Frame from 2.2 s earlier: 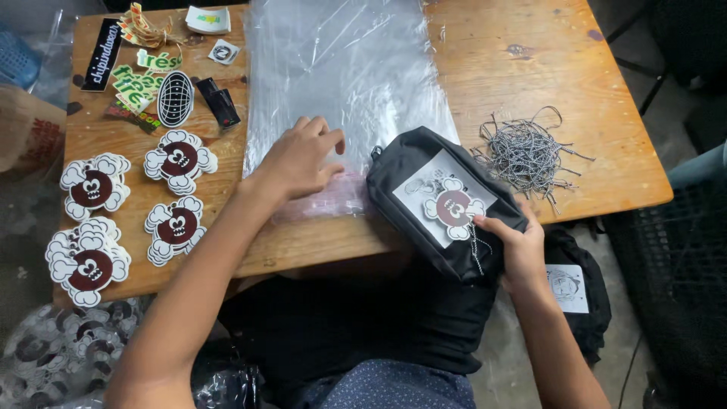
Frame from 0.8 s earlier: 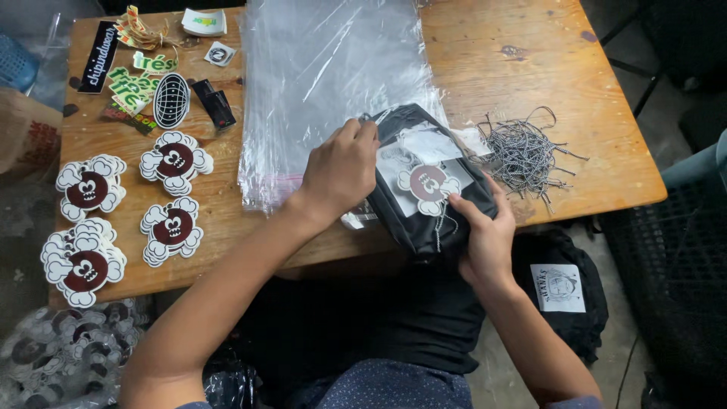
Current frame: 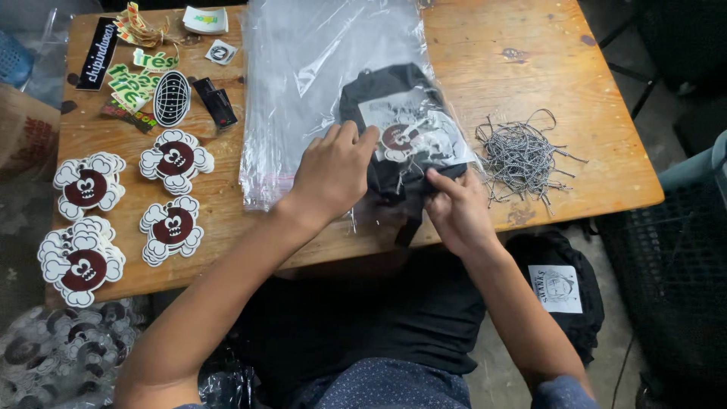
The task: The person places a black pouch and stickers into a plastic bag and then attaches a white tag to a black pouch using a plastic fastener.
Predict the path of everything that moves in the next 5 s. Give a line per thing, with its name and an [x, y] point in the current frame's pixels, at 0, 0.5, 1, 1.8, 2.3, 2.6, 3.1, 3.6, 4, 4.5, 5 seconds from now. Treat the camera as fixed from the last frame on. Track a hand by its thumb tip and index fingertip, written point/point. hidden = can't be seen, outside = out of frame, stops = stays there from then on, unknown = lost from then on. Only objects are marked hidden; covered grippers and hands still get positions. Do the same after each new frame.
black pouch with white label and skull tag: [403, 131] [384, 103] [382, 86] [373, 86] stops
small black sticker: [215, 102] [215, 102] [215, 102] [215, 102] [215, 102] [215, 102] [215, 102] [199, 101] [200, 103] [384, 141] [392, 182]
left hand: [370, 148]/[367, 144] [371, 224]/[345, 152] [296, 202]/[304, 169] [304, 196]/[292, 185] [334, 138]/[335, 119] [355, 127]/[341, 87] [339, 118]/[330, 86] [179, 135]/[177, 119] [176, 127]/[183, 112] [358, 214]/[360, 161] [366, 151]/[366, 149]
right hand: [425, 163]/[435, 147] [405, 147]/[435, 140] [402, 128]/[414, 140] [406, 166]/[418, 139] [399, 123]/[412, 101] [358, 114]/[368, 73] [350, 118]/[364, 74] [224, 131]/[217, 120] [214, 135]/[213, 140] [420, 159]/[400, 151] [415, 224]/[400, 182]

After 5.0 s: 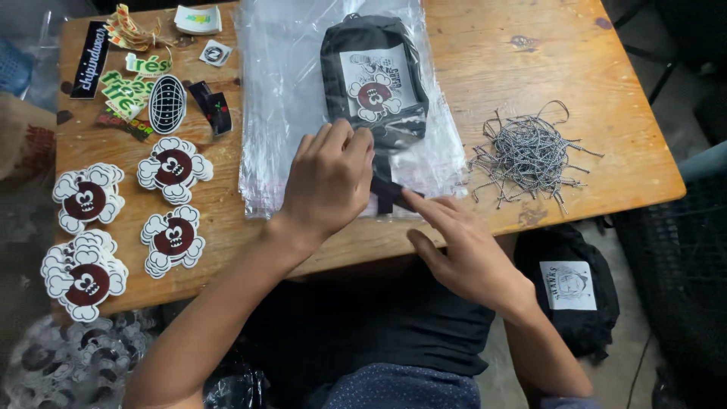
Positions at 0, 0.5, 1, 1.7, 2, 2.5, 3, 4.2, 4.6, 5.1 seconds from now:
clear plastic bag: [343, 97] [341, 91] [339, 93] [343, 108] [343, 108] [343, 111] [339, 80] stops
small black sticker: [392, 192] [376, 133] [361, 81] stops
left hand: [364, 156]/[364, 154] [361, 149]/[375, 154] [350, 195]/[347, 155] [291, 214]/[289, 196] [271, 248]/[306, 187] [286, 211]/[321, 180] [283, 165]/[313, 165] [269, 137]/[274, 154] [276, 144]/[269, 148] [281, 129]/[275, 133]
right hand: [417, 232]/[401, 189] [372, 96]/[375, 66] [344, 161]/[375, 102] [471, 206]/[463, 174] [460, 190]/[449, 179] [454, 191]/[424, 163] [449, 133]/[443, 151] [428, 99]/[435, 115] [418, 106]/[434, 119] [413, 108]/[420, 115]

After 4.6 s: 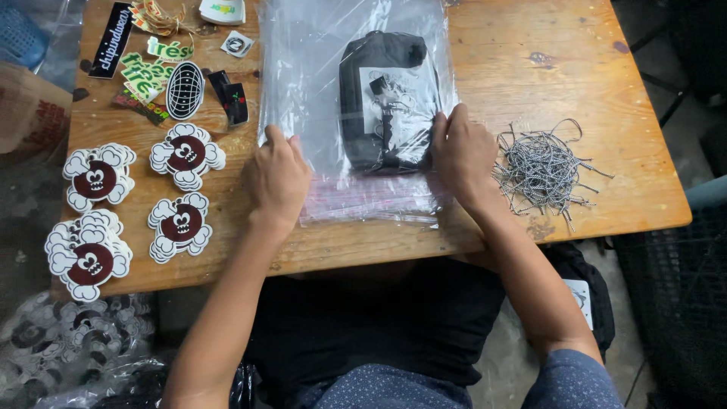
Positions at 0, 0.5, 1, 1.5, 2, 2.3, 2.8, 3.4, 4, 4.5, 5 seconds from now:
black pouch with white label and skull tag: [390, 102] [390, 102] [390, 102] [390, 102] [501, 95] [627, 250] [696, 357] [601, 214] outside outside outside
clear plastic bag: [357, 89] [357, 87] [358, 91] [361, 94] [517, 96] [658, 249] [715, 353] [609, 206] outside outside outside
left hand: [295, 141]/[287, 144] [302, 126]/[296, 130] [366, 180]/[347, 125] [368, 162]/[349, 121] [391, 85]/[360, 35] [552, 204]/[550, 177] [674, 303]/[675, 265] [518, 184]/[516, 150] outside outside outside
right hand: [436, 115]/[451, 129] [432, 116]/[438, 124] [425, 136]/[442, 118] [399, 178]/[391, 119] [570, 111]/[571, 87] [680, 302]/[658, 269] [704, 403]/[688, 388] [650, 229]/[634, 224] [98, 380]/[97, 357] outside outside

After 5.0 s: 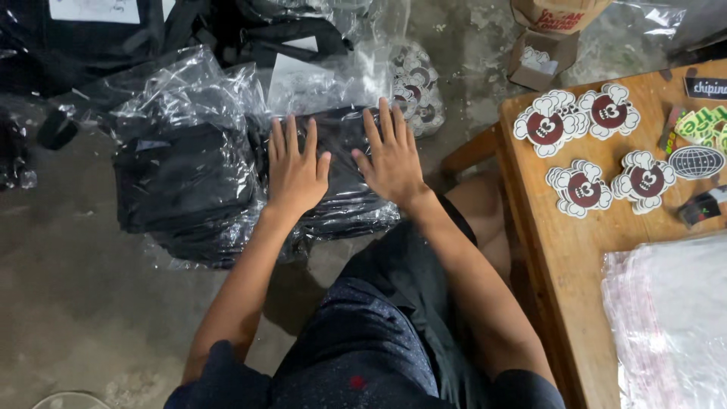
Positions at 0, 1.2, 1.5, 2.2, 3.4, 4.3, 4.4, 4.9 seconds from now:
left hand: [328, 152]/[311, 123] outside outside outside outside outside outside outside
right hand: [355, 151]/[366, 112] outside outside outside outside outside outside outside

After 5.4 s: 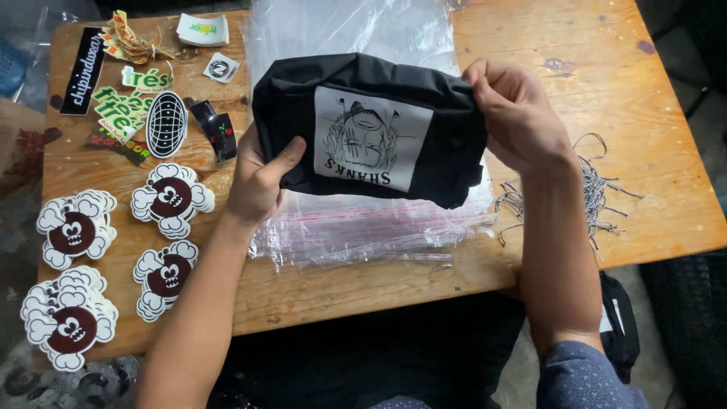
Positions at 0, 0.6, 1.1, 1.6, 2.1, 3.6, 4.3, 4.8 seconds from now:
black pouch with white Shanks label: [369, 132] [390, 136] [380, 135] [398, 151] [391, 155] [382, 138] [381, 164] [387, 169]
left hand: [304, 140]/[300, 112] [322, 152]/[321, 124] [317, 149]/[316, 122] [329, 162]/[333, 128] [327, 167]/[333, 139] [314, 149]/[314, 122] [337, 164]/[301, 124] [582, 183]/[590, 179]
right hand: [474, 84]/[471, 94] [489, 56]/[483, 86] [481, 73]/[473, 99] [403, 70]/[399, 70] [308, 79]/[358, 87] [436, 72]/[447, 93] [638, 142]/[638, 150] [606, 163]/[609, 164]

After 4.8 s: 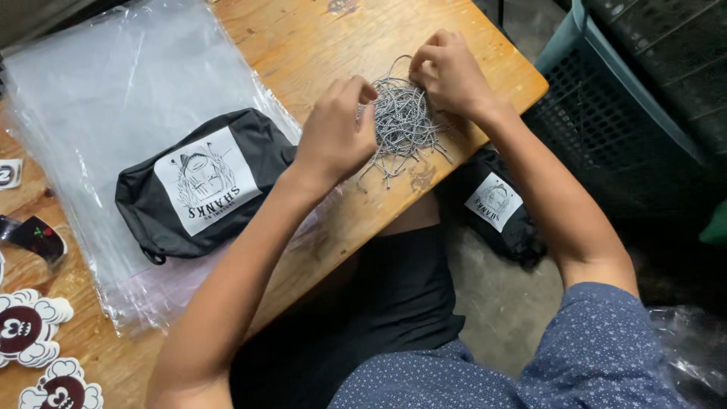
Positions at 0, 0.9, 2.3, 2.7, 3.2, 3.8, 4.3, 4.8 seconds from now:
skull and crossbones tag: [18, 328] [18, 328] [160, 124] [184, 139] [212, 154] [212, 160] [224, 155] [247, 149]
black and white string fastener: [407, 62] [96, 259] [175, 92] [164, 108] [203, 153] [233, 191] [202, 118] [240, 128]
left hand: [370, 109]/[375, 102] [10, 343]/[19, 317] [96, 149]/[104, 176] [132, 162]/[129, 154] [156, 172]/[160, 159] [152, 172]/[166, 154] [154, 178]/[166, 160] [150, 196]/[119, 169]
right hand: [410, 74]/[412, 74] outside [170, 93]/[183, 117] [170, 114]/[167, 110] [185, 147]/[184, 147] [184, 156]/[177, 154] [204, 78]/[203, 79] [240, 111]/[241, 108]

